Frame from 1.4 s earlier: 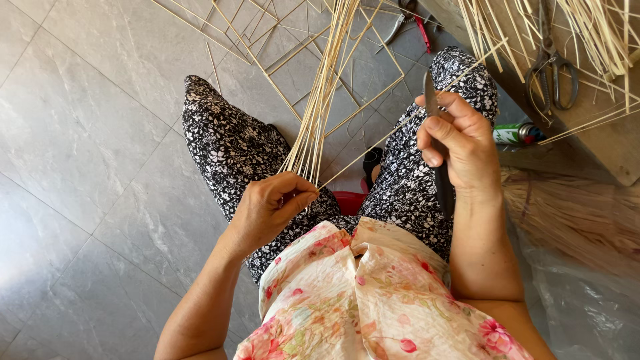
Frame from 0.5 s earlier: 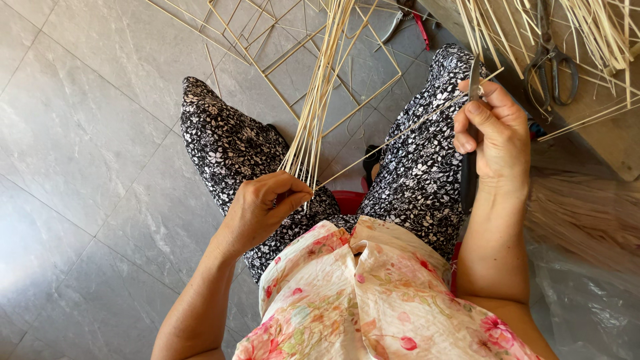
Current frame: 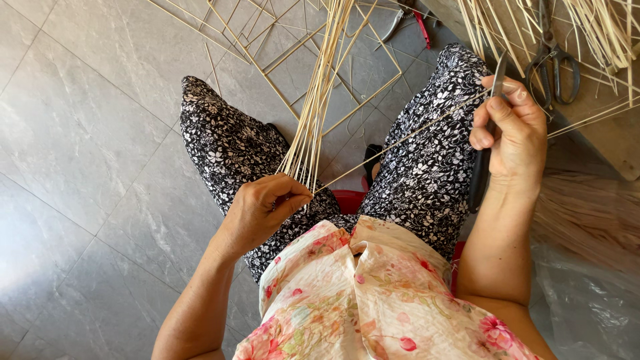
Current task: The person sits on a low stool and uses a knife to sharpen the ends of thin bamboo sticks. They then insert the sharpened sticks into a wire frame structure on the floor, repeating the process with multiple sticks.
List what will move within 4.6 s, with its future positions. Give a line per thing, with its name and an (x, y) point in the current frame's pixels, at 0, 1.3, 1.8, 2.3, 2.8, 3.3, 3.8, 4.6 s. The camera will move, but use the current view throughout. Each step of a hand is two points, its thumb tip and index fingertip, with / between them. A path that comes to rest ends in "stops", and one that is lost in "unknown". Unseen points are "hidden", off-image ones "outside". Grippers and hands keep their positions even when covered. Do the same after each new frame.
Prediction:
black-handled knife: (487, 132) (397, 163) (399, 162) (384, 166) (409, 155) (443, 143) (466, 139) (457, 123)
bundle of thin bamboo sticks: (320, 90) (320, 90) (320, 90) (320, 90) (320, 90) (320, 90) (320, 90) (318, 70)
long shaved bamboo stick: (405, 138) (314, 110) (345, 132) (344, 143) (344, 148) (336, 160) (338, 160) hidden
left hand: (305, 199)/(304, 196) (336, 152)/(341, 140) (320, 149)/(319, 145) (329, 158)/(327, 155) (324, 164)/(322, 162) (321, 169)/(320, 166) (321, 169)/(320, 166) (325, 84)/(297, 64)
right hand: (496, 97)/(491, 84) (393, 137)/(382, 101) (393, 139)/(384, 99) (368, 147)/(357, 127) (397, 132)/(387, 112) (443, 114)/(433, 93) (475, 107)/(469, 88) (468, 90)/(467, 78)

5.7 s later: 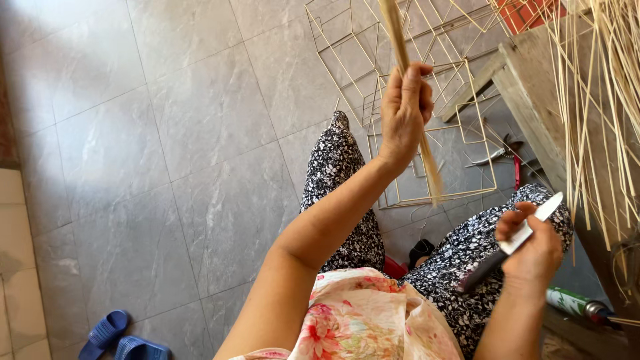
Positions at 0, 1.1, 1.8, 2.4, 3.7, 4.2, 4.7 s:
black-handled knife: (512, 243) (462, 236) (459, 234) (462, 236) (558, 190) (559, 165) (569, 72)
bundle of thin bamboo sticks: (408, 85) (431, 118) (431, 131) (436, 131) (506, 183) (468, 114) (473, 63)
left hand: (413, 69)/(431, 72) (427, 127)/(426, 136) (403, 159)/(400, 141) (407, 156)/(401, 164) (481, 219)/(473, 217) (461, 140)/(464, 149) (460, 81)/(467, 95)
right hand: (535, 218)/(520, 207) (482, 209)/(466, 195) (471, 209)/(456, 195) (474, 206)/(468, 202) (546, 178)/(523, 172) (537, 172)/(523, 163) (552, 111)/(567, 93)

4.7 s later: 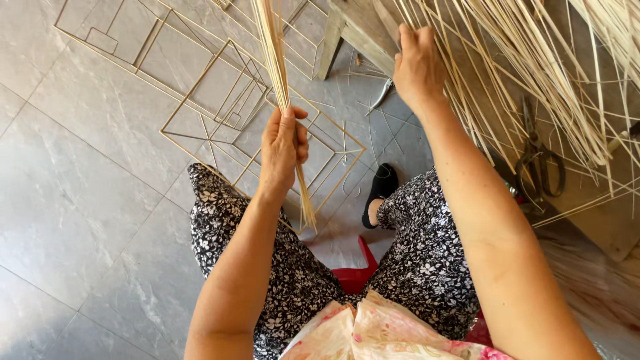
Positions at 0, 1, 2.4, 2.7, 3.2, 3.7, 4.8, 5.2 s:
black-handled knife: (392, 25) (540, 352) stops
bundle of thin bamboo sticks: (282, 100) (234, 57) (228, 77) (277, 86) (348, 127) (369, 144) (370, 123) (341, 147)
thin bamboo tying strip: hidden (305, 87) (313, 64) (302, 158) (311, 221) (327, 203) (353, 183) (366, 207)
left hand: (286, 109)/(304, 116) (241, 77)/(258, 81) (237, 116)/(260, 114) (265, 174)/(282, 161) (293, 205)/(285, 170) (307, 195)/(323, 172) (353, 187)/(348, 174) (348, 210)/(345, 194)
right hand: (400, 57)/(403, 32) (329, 102)/(328, 92) (343, 98)/(332, 90) (337, 163)/(319, 145) (331, 220)/(307, 193) (335, 184)/(321, 177) (354, 191)/(360, 189) (374, 216)/(374, 218)

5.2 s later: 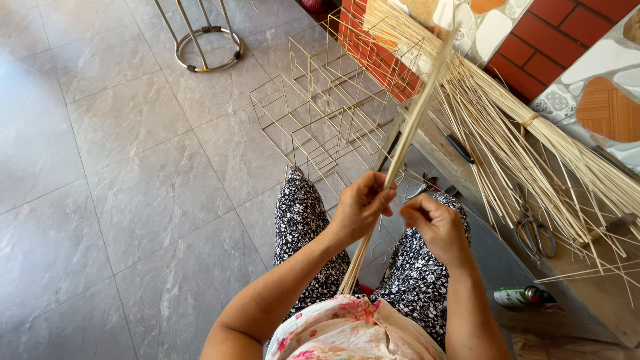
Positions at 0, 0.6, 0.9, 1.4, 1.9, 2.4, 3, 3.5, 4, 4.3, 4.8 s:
bundle of thin bamboo sticks: (398, 158) (396, 157) (418, 164) (411, 169) (409, 167) (425, 173) (386, 168) (375, 190) (318, 153) (336, 171) (343, 177)
thin bamboo tying strip: (400, 205) (387, 205) (400, 200) (401, 204) (401, 200) (401, 208) (381, 201) (375, 197) hidden hidden hidden
left hand: (392, 193)/(391, 190) (388, 189)/(385, 184) (397, 202)/(393, 198) (401, 206)/(399, 201) (398, 202)/(398, 196) (402, 214)/(401, 205) (382, 195)/(379, 198) (377, 213)/(378, 216) (323, 151)/(329, 160) (329, 181)/(325, 178) (336, 181)/(329, 180)
right hand: (404, 211)/(403, 215) (398, 208)/(391, 222) (406, 194)/(400, 199) (411, 194)/(404, 201) (415, 194)/(409, 206) (403, 198)/(391, 203) (382, 209)/(375, 220) (372, 228)/(360, 235) (346, 253)/(340, 267) (373, 244)/(366, 248) (355, 249)/(349, 252)

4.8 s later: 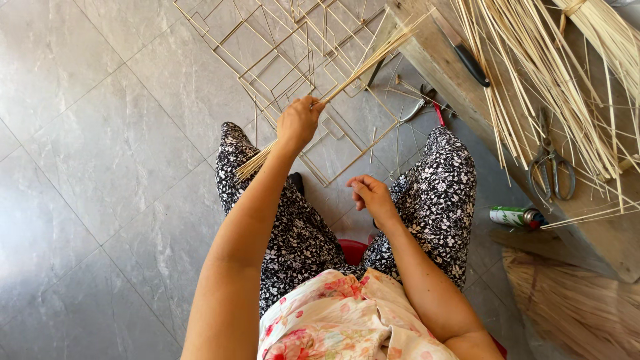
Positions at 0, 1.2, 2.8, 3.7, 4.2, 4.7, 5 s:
bundle of thin bamboo sticks: (332, 95) (228, 65) hidden hidden (170, 104) stops
box-shaped stick frame: (320, 100) (220, 77) (261, 89) stops
short thin bamboo stick: (256, 125) (256, 125) (256, 125) (242, 148) (311, 115) (453, 123) (517, 154)
left hand: (324, 103)/(315, 101) (230, 79)/(232, 84) (145, 87)/(132, 77) (248, 152)/(244, 155) (318, 139)/(319, 136) (400, 130)/(409, 129) (439, 139)/(438, 137)
right hand: (354, 183)/(348, 186) (346, 182)/(340, 178) (370, 124)/(367, 119) (416, 113)/(411, 113) (460, 106)/(456, 105) (446, 123)/(435, 120) (508, 151)/(493, 145)

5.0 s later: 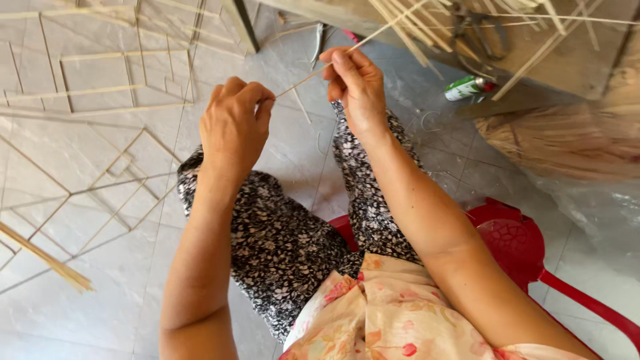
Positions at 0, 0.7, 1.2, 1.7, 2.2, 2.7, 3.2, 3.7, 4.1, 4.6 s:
short thin bamboo stick: (335, 62) (328, 96) (313, 59) (516, 28) outside (498, 19) stops
left hand: (270, 100)/(267, 99) (268, 84)/(287, 90) (311, 71)/(325, 88) (312, 84)/(314, 81) (306, 88)/(309, 84) (297, 85)/(299, 83) (272, 82)/(275, 78) (252, 81)/(256, 77) (253, 84)/(256, 80) (250, 85)/(254, 82)
right hand: (339, 56)/(326, 60) (333, 104)/(322, 102) (359, 112)/(353, 99) (491, 56)/(487, 53) (504, 33)/(505, 24) (329, 25)/(325, 9) (289, 21)/(293, 0) (283, 40)/(275, 34) (310, 5)/outside outside

